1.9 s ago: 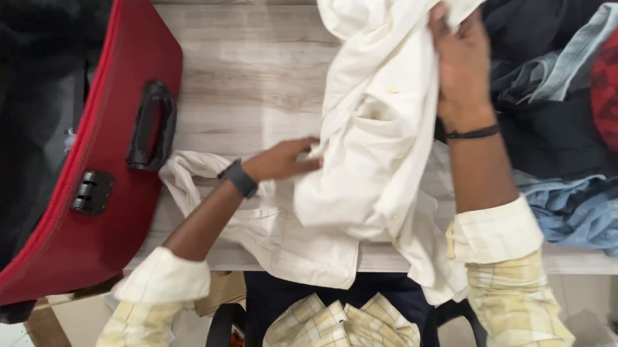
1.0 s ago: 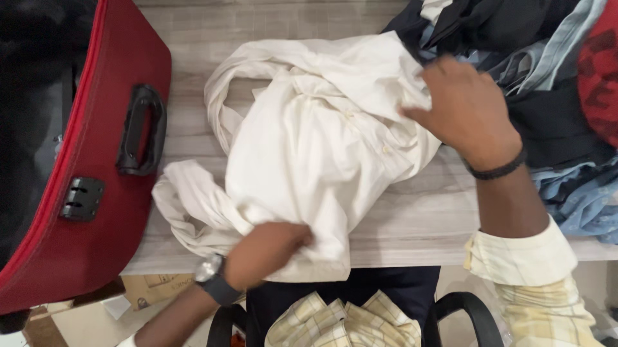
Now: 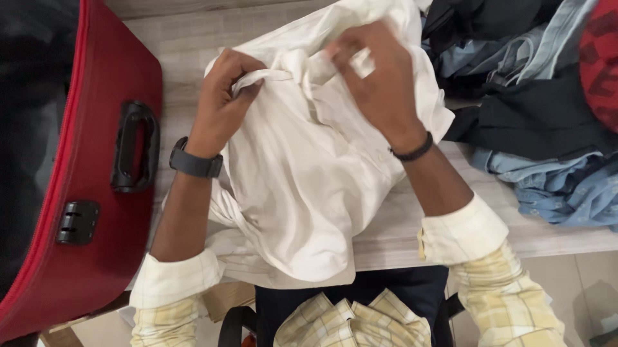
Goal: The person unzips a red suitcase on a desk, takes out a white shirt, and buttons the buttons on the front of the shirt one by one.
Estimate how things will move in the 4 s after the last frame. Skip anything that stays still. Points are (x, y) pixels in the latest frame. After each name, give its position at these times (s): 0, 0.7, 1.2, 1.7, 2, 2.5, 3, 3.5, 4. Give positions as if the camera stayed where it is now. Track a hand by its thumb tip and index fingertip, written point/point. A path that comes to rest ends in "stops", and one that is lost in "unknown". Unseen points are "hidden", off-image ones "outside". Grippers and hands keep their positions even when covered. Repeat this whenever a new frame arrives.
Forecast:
white button-up shirt: (314, 140) (317, 151) (325, 152) (327, 155) (329, 154) (330, 152) (334, 154) stops
left hand: (261, 84)/(264, 73) (292, 98)/(310, 59) (300, 124)/(301, 91) (319, 111)/(318, 104) (322, 115)/(321, 112) (324, 115)/(322, 110) (331, 124)/(326, 125) (328, 120)/(326, 114) (330, 125)/(330, 118)
right hand: (347, 51)/(362, 26) (327, 110)/(343, 102) (339, 94)/(341, 103) (332, 113)/(329, 112) (330, 112)/(334, 109) (340, 107)/(337, 108) (338, 119)/(340, 111) (344, 116)/(342, 116) (339, 113)/(337, 116)

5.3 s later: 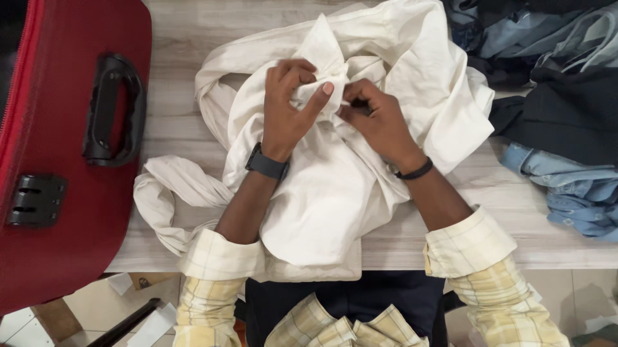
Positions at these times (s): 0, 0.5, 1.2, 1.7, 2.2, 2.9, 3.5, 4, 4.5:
left hand: (329, 89)/(315, 86) (330, 97)/(326, 87) (332, 111)/(334, 102) (328, 107)/(333, 97) (330, 108)/(333, 101) (333, 102)/(322, 87) (340, 104)/(333, 99) (336, 100)/(332, 100) (339, 99)/(330, 99)
right hand: (340, 111)/(344, 101) (347, 105)/(354, 85) (347, 104)/(373, 71) (345, 105)/(373, 67) (341, 109)/(364, 72) (345, 104)/(362, 81) (342, 106)/(367, 75) (340, 106)/(359, 78) (342, 101)/(354, 89)

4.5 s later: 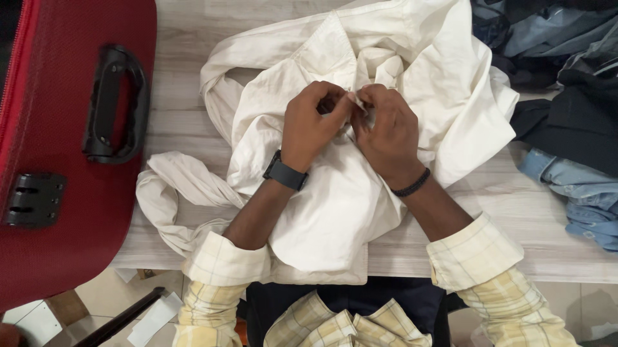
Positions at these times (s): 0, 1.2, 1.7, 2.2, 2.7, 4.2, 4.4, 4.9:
left hand: (351, 97)/(342, 96) (340, 91)/(346, 97) (352, 95)/(347, 98) (349, 96)/(346, 94) (346, 93)/(344, 95) (328, 85)/(325, 74) (326, 82)/(320, 73) (354, 102)/(340, 96)
right hand: (354, 100)/(368, 88) (356, 105)/(356, 94) (359, 99)/(367, 91) (361, 94)/(380, 71) (360, 94)/(380, 78) (364, 90)/(378, 88) (344, 106)/(368, 103) (390, 83)/(389, 69)

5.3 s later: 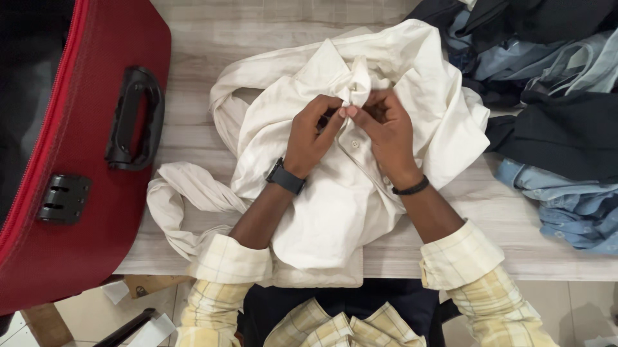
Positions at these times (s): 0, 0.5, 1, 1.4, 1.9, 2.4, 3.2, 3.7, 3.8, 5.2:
right hand: (352, 112)/(365, 97) (359, 108)/(362, 102) (359, 115)/(361, 108) (356, 121)/(351, 118) (355, 115)/(353, 119) (370, 110)/(359, 106) (353, 118)/(361, 117) (355, 121)/(359, 113) (354, 122)/(359, 114) (349, 115)/(355, 111)

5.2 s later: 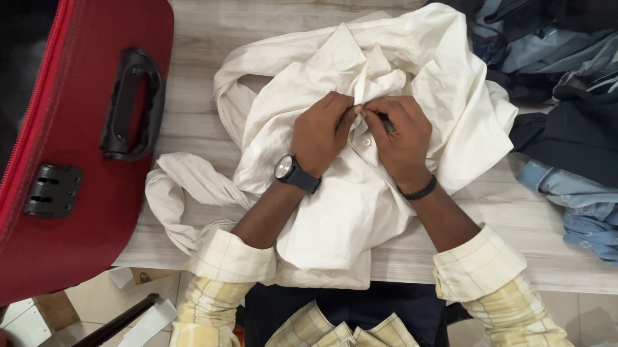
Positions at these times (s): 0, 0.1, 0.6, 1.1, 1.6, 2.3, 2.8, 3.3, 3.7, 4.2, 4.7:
left hand: (358, 109)/(352, 104) (356, 108)/(352, 104) (363, 114)/(355, 108) (346, 114)/(349, 102) (339, 87)/(329, 77) (361, 112)/(349, 108) (360, 116)/(349, 115) (360, 111)/(348, 117) (360, 117)/(358, 113) (355, 111)/(347, 110) (360, 114)/(350, 113)
right hand: (364, 110)/(370, 106) (365, 111)/(370, 107) (378, 102)/(375, 100) (358, 133)/(365, 120) (365, 113)/(369, 103) (371, 109)/(372, 102) (367, 111)/(369, 105) (370, 103)/(375, 103) (375, 114)/(370, 110) (387, 96)/(383, 98) (374, 107)/(371, 106)

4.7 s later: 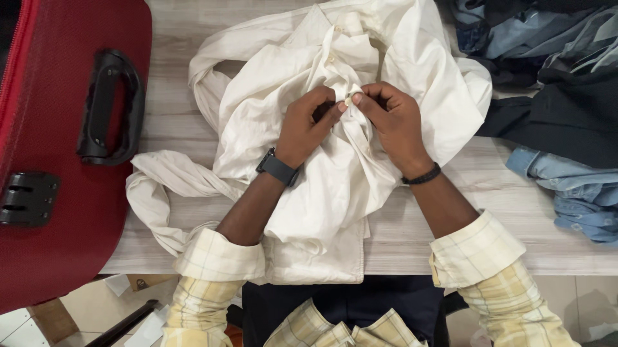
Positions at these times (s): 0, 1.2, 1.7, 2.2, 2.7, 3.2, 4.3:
right hand: (358, 98)/(355, 97) (361, 103)/(356, 96) (360, 105)/(356, 97) (364, 104)/(362, 92) (360, 105)/(376, 75) (363, 101)/(378, 74) (343, 110)/(362, 84)

